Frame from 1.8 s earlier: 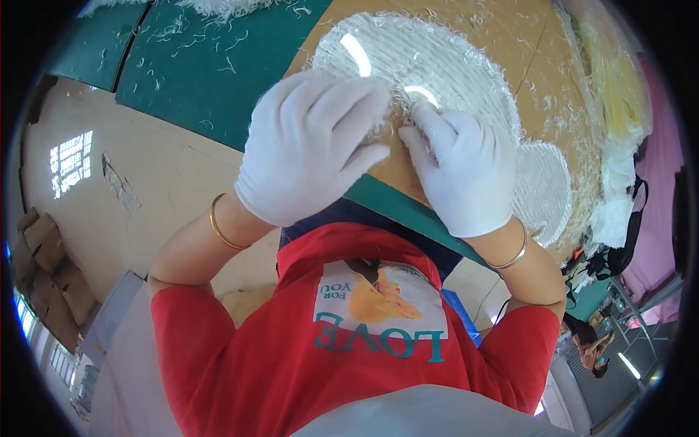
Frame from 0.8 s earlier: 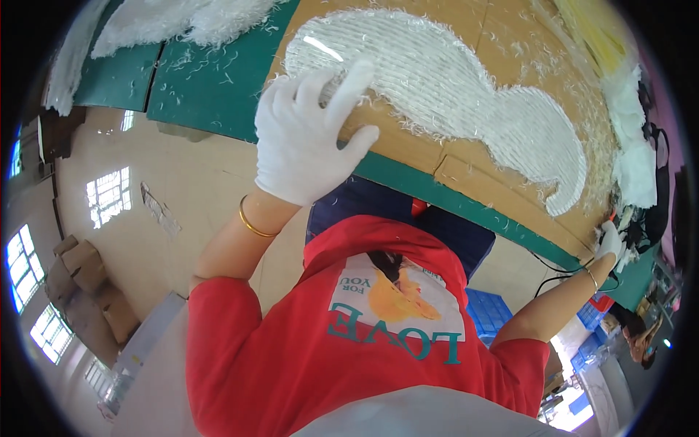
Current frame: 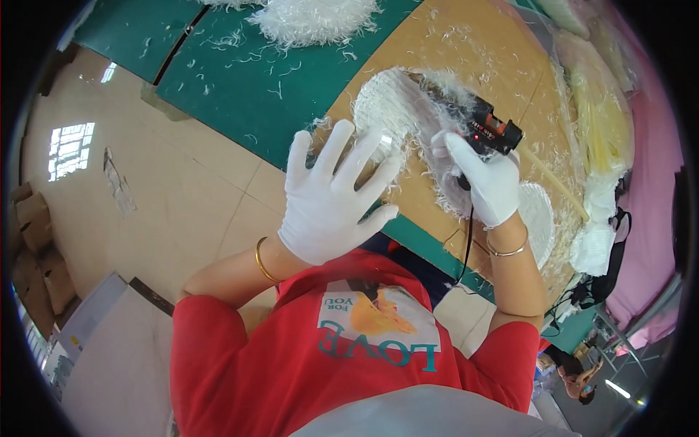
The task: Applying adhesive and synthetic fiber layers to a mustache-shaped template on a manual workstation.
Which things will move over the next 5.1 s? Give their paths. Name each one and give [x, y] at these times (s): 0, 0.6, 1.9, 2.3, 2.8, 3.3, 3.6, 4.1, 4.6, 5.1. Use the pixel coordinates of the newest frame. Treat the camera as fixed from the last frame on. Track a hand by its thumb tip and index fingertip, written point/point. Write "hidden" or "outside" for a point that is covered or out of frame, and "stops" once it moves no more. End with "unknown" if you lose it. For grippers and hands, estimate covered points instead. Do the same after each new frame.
black hot glue gun: [478, 122] [480, 135] [462, 137] [455, 136] [455, 129] [450, 120] [449, 128] [455, 117] stops
left hand: [383, 206]/[389, 161] [383, 207]/[394, 176] [380, 205]/[388, 175] [381, 206]/[390, 175] [379, 203]/[387, 171] [377, 202]/[383, 182] [381, 226]/[364, 205] stops
right hand: [445, 140]/[439, 137] [443, 152]/[448, 144] [432, 157]/[426, 140] [422, 158]/[421, 133] [436, 164]/[430, 136] [442, 153]/[433, 132] [453, 158]/[440, 135] [462, 155]/[442, 125] [463, 160]/[442, 122] [462, 167]/[443, 122]

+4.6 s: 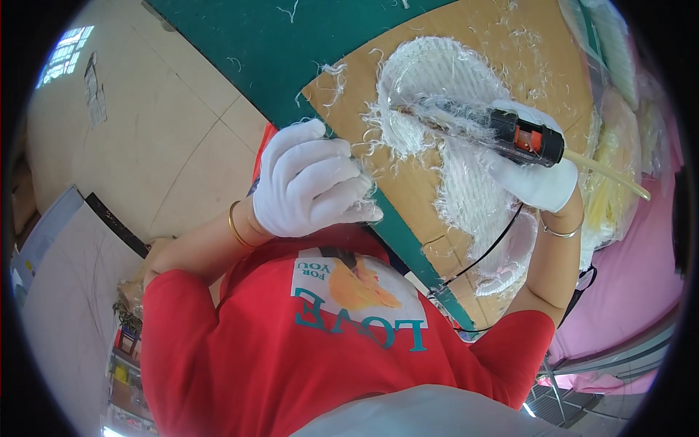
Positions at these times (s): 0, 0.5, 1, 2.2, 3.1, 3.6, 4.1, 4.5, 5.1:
black hot glue gun: [502, 131] [508, 135] [503, 151] [574, 171] [572, 181] stops
white fiber-covered mustache template: [475, 184] [475, 184] [475, 184] [475, 184] [510, 179] [512, 184] [519, 177] [506, 178] [507, 176]
left hand: [372, 209]/[359, 183] [370, 208]/[358, 181] [368, 202]/[357, 184] [364, 123]/[350, 109] [400, 115]/[476, 104] [437, 98]/[483, 97] [387, 59]/[444, 26] [390, 101]/[373, 36] [385, 88]/outside
right hand: [485, 172]/[476, 121] [482, 179]/[480, 123] [487, 189]/[484, 136] [565, 174]/[543, 156] [377, 142]/[431, 126] [407, 121]/[453, 125] [446, 141]/[467, 113] [444, 138]/[437, 84] [432, 130]/[428, 88]

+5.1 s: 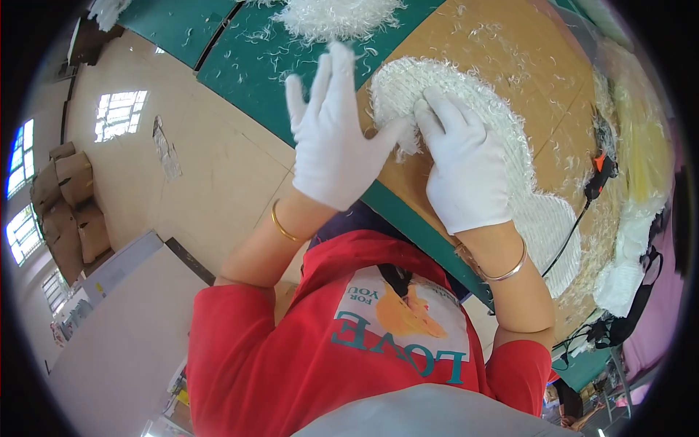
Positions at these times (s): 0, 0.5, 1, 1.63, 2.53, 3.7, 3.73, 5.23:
white fiber-covered mustache template: [516, 169] [517, 174] [517, 174] [519, 177] [494, 179] [487, 197] [487, 197] [501, 185]
left hand: [392, 121]/[349, 49] [391, 132]/[411, 95] [406, 89]/[400, 67] [396, 106]/[390, 61] [400, 114]/[386, 67] [386, 129]/[384, 94] [387, 132]/[387, 98] [382, 149]/[403, 79]
right hand: [441, 147]/[426, 112] [437, 143]/[429, 110] [441, 145]/[426, 107] [442, 144]/[428, 105] [425, 66]/[402, 47] [443, 115]/[428, 92] [443, 115]/[428, 92] [586, 157]/[588, 182]

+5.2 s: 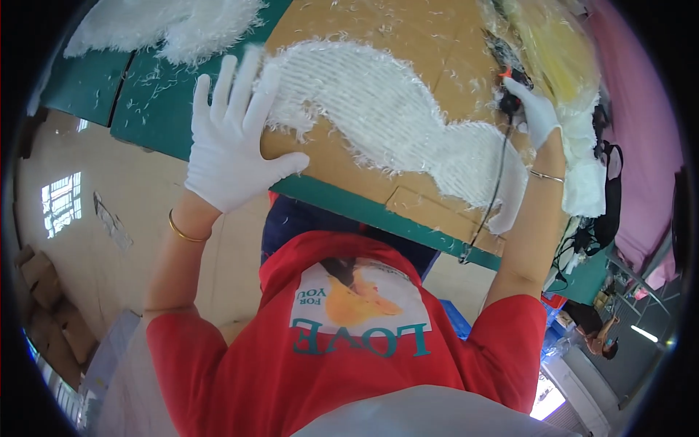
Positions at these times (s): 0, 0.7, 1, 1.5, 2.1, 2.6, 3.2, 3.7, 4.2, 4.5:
black hot glue gun: [510, 74] [534, 193] [495, 177] [512, 147] [555, 204] [551, 209] [551, 209] [551, 209] [551, 209] hidden
white fiber-covered mustache template: [410, 131] [410, 131] [410, 131] [410, 131] [410, 131] [423, 116] [409, 121] [414, 122] [428, 132] [416, 126]
left hand: [278, 142]/[272, 65] [385, 138]/[440, 80] [385, 148]/[419, 83] [407, 131]/[437, 76] [368, 173]/[403, 141] [401, 175]/[409, 165] [394, 180]/[402, 173] [396, 179]/[405, 172] [404, 174]/[411, 156] [396, 200]/[422, 154]
right hand: [503, 77]/[514, 101] [509, 201]/[491, 190] [460, 193]/[462, 180] [477, 161]/[477, 144] [546, 204]/[569, 204] [442, 165]/[449, 132] [422, 156]/[442, 135] [428, 154]/[446, 139] [495, 135]/[505, 127] [455, 104]/[452, 81]

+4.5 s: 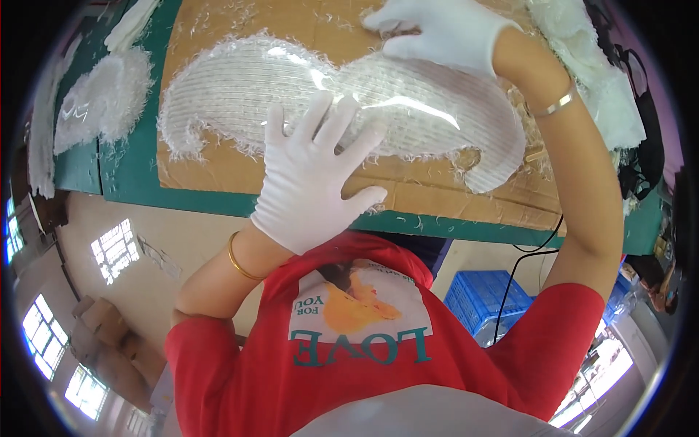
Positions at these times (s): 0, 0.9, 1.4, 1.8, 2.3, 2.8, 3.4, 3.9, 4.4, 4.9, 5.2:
black hot glue gun: hidden hidden hidden hidden [579, 152] [617, 246] [483, 116] [442, 121] [437, 117] [435, 113] [443, 117]
white fiber-covered mustache template: [349, 98] [353, 96] [356, 95] [365, 85] [365, 85] [365, 85] [365, 85] [351, 102] stops
left hand: [366, 190]/[374, 128] [386, 191]/[387, 144] [394, 171]/[390, 122] [397, 130]/[399, 98] [387, 98]/[391, 57] [357, 90]/[369, 41] [338, 134]/[339, 68] [352, 181]/[341, 120] [353, 181]/[344, 123] [328, 183]/[321, 139] [339, 192]/[339, 145]
right hand: [391, 51]/[382, 26] [385, 68]/[397, 66] [370, 53]/[382, 48] [563, 55]/[564, 44] [559, 143]/[572, 140] [601, 212]/[597, 201] [454, 131]/[447, 123] [410, 146]/[412, 129] [404, 144]/[409, 125] [398, 132]/[407, 117] [405, 135]/[410, 123]

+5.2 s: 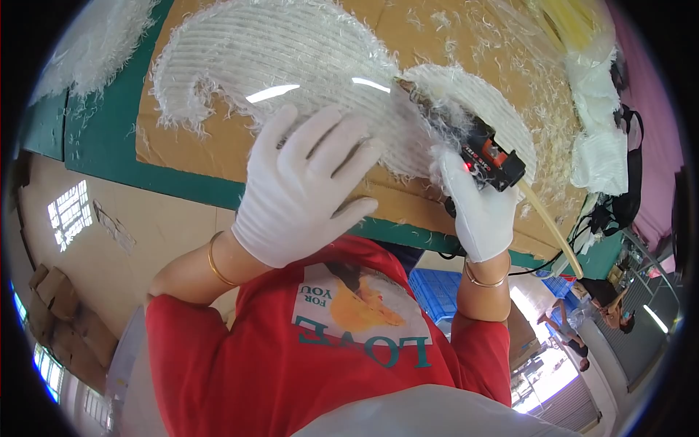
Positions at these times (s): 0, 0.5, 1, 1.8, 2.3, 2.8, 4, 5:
black hot glue gun: [478, 147] [477, 156] [470, 158] [479, 155] [480, 151] [488, 150] [502, 153] [500, 155]
left hand: [354, 198]/[367, 150] [363, 202]/[368, 152] [363, 200]/[368, 152] [362, 201]/[362, 155] [360, 202]/[361, 154] [360, 201]/[362, 155] [387, 118]/[395, 74] [377, 121]/[419, 80]
right hand: [437, 156]/[439, 142] [433, 160]/[437, 136] [424, 163]/[431, 135] [454, 145]/[456, 119] [451, 147]/[451, 117] [454, 147]/[459, 125] [473, 148]/[461, 148] [470, 155]/[464, 145]

